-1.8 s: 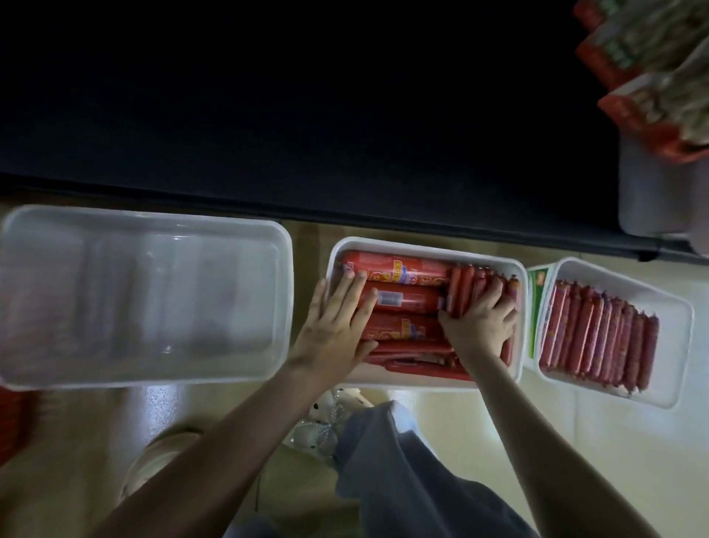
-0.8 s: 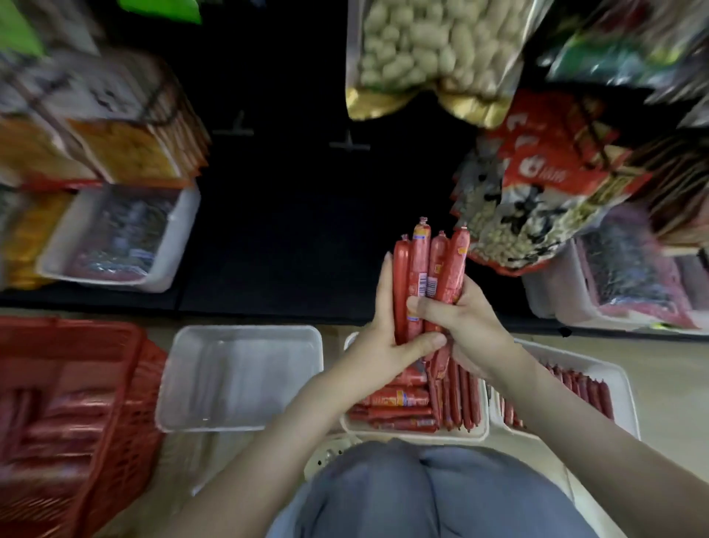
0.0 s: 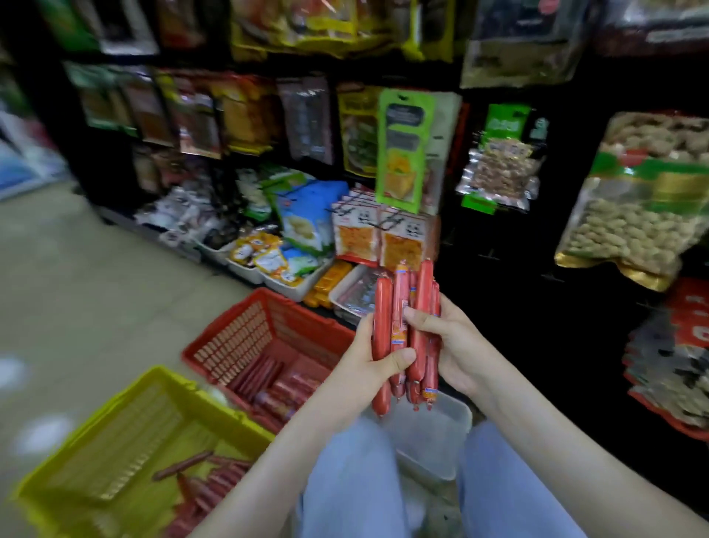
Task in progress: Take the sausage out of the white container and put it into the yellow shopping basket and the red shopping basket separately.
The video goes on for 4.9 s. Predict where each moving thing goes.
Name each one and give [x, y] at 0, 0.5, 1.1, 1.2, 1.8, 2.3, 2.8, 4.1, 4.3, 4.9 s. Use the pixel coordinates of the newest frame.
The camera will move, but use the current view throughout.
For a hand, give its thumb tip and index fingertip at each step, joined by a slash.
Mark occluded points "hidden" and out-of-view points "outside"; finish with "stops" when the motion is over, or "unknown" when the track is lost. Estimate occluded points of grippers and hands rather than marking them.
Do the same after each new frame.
first bunch of thin red sausages: [405, 333] [138, 419] [164, 385] [179, 374] [131, 441] [135, 475] [183, 424] [221, 384] [221, 386] [202, 402]
left hand: [411, 352]/[398, 311] [144, 450]/[140, 410] [180, 395]/[161, 370] [190, 389]/[175, 365] [154, 437]/[138, 432] [161, 469]/[145, 467] [196, 420]/[188, 413] [226, 382]/[223, 376] [224, 388]/[222, 379] [211, 402]/[206, 394]
right hand: [400, 311]/[395, 292] [125, 409]/[122, 387] [159, 361]/[145, 355] [188, 348]/[176, 342] [201, 407]/[196, 398] [197, 477]/[193, 471] [188, 416]/[185, 414] [223, 374]/[218, 376] [229, 369]/[225, 370] [222, 386]/[219, 384]

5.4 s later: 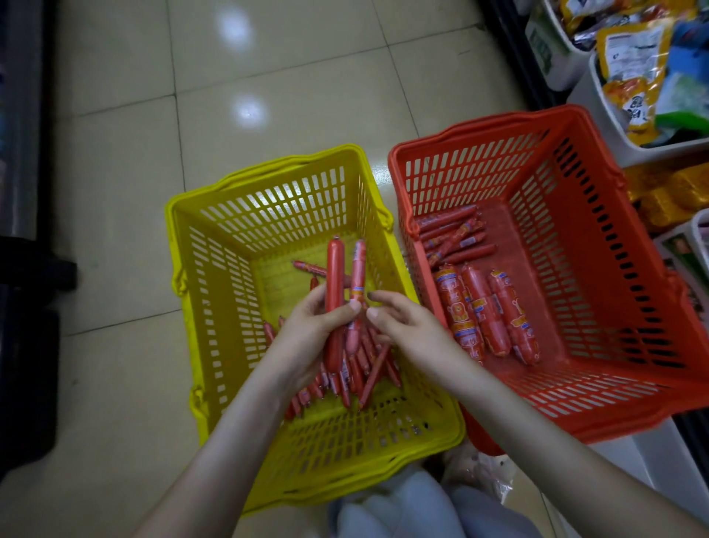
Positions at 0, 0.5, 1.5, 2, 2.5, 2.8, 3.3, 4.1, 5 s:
first bunch of thin red sausages: [343, 300] [321, 302] hidden hidden hidden hidden hidden hidden hidden
left hand: [363, 305]/[361, 289] [351, 306]/[344, 286] [626, 296]/[621, 229] unknown
right hand: [364, 313]/[364, 296] [356, 310]/[360, 291] [674, 296]/[705, 248] unknown

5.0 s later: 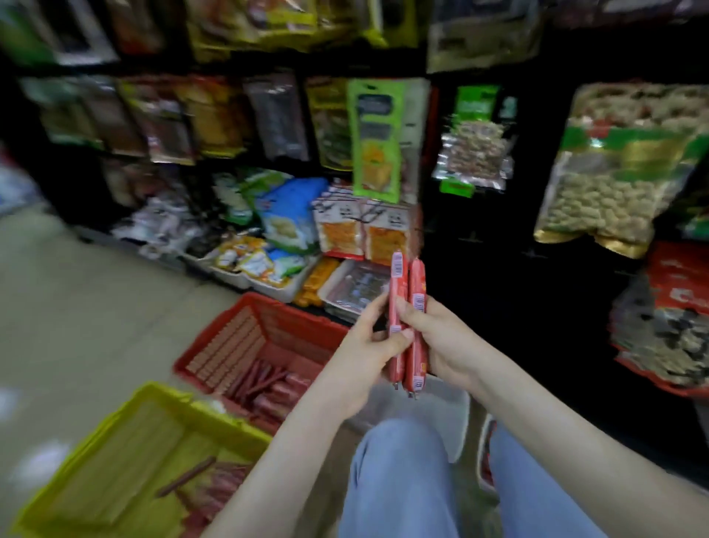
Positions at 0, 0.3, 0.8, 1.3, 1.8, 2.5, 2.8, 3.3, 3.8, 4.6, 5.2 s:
second bunch of thin red sausages: [407, 322] [215, 374] [130, 456] [220, 361] [263, 360] hidden hidden hidden hidden hidden hidden
third bunch of thin red sausages: hidden hidden hidden hidden hidden hidden hidden hidden [593, 460] [576, 494] [584, 455]
left hand: [411, 332]/[406, 294] [218, 379]/[212, 355] [143, 451]/[142, 428] [226, 364]/[223, 362] [247, 368]/[235, 344] [207, 478]/[178, 470] [211, 400]/[186, 385] [481, 322]/[477, 283] [502, 425]/[508, 404] [506, 472]/[515, 438] [568, 441]/[555, 412]
right hand: [395, 295]/[383, 295] [200, 342]/[179, 344] [130, 432]/[104, 432] [251, 351]/[251, 348] [260, 366]/[256, 353] [229, 437]/[207, 415] [275, 360]/[260, 337] [509, 320]/[509, 288] [558, 462]/[560, 431] [555, 483]/[590, 485] [561, 444]/[568, 438]

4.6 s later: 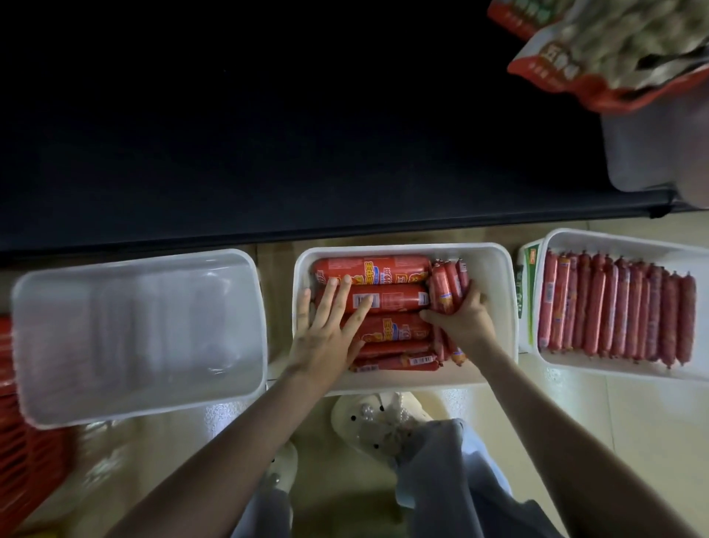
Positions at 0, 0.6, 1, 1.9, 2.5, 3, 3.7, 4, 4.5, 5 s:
third bunch of thin red sausages: [448, 308] [462, 307] [631, 265] hidden hidden hidden hidden hidden outside outside
left hand: [357, 342]/[360, 290] [436, 316]/[410, 250] [701, 370]/[573, 108] unknown
right hand: [422, 314]/[462, 285] [425, 308]/[435, 281] [640, 287]/[537, 198] unknown

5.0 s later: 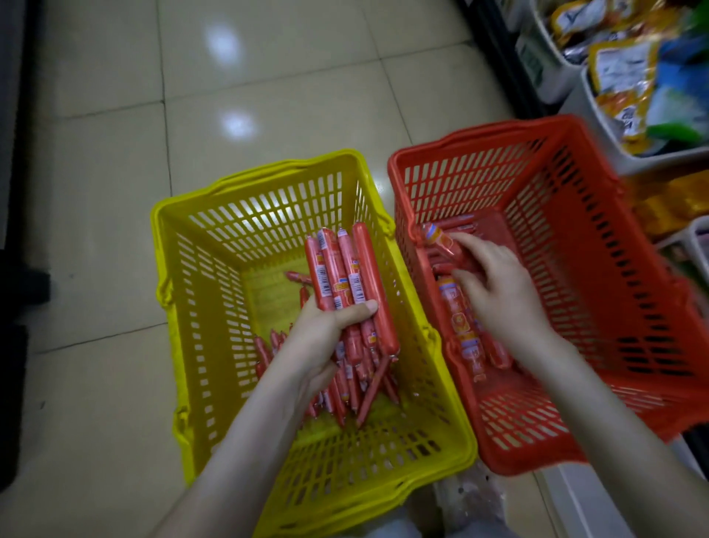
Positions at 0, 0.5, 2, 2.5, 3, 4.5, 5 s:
third bunch of thin red sausages: [351, 291] [374, 285] [376, 284] [309, 323] [335, 339] hidden hidden
left hand: [376, 312]/[371, 288] [405, 306]/[391, 281] [417, 314]/[409, 281] [346, 339]/[337, 307] [360, 354]/[358, 318] [420, 334]/[393, 274] outside
right hand: [458, 274]/[451, 237] [437, 232]/[433, 211] [388, 275]/[384, 255] [371, 323]/[369, 315] [331, 331]/[323, 330] [463, 364]/[461, 306] unknown

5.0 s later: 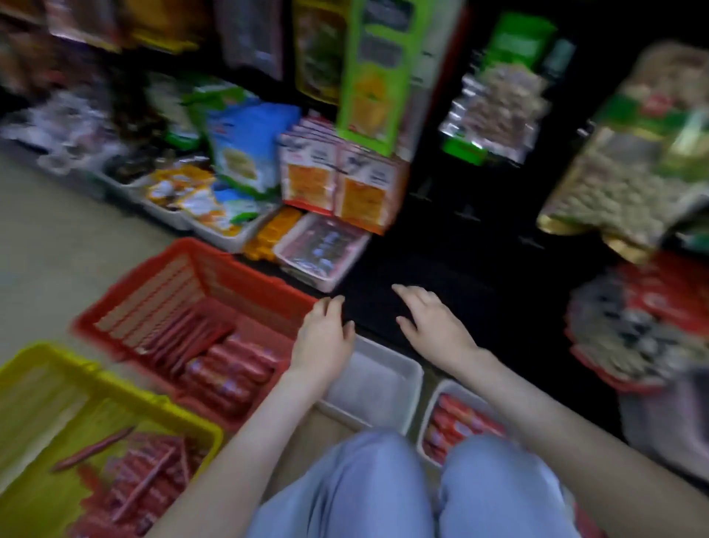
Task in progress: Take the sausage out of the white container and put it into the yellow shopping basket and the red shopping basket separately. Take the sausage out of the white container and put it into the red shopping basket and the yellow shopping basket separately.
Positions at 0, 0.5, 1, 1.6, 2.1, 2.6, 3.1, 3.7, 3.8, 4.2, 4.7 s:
thick red sausage: hidden [475, 457] [475, 457] [487, 433] [498, 382] [409, 325] [230, 356] [233, 359] [240, 362] [240, 362] hidden
left hand: [349, 323]/[339, 296] [470, 416]/[474, 394] [452, 454]/[478, 437] [477, 445]/[471, 421] [508, 378]/[501, 371] [360, 356]/[342, 320] [179, 409]/[153, 388] [212, 375]/[192, 360] [239, 364]/[221, 343] [417, 403]/[419, 379] [436, 434]/[439, 407]
right hand: [400, 314]/[396, 279] [525, 469]/[523, 427] [494, 486]/[479, 457] [499, 445]/[506, 415] [493, 395]/[499, 363] [399, 342]/[403, 293] [232, 379]/[233, 337] [238, 362]/[227, 334] [251, 340]/[240, 313] [447, 406]/[456, 381] [456, 442]/[469, 406]

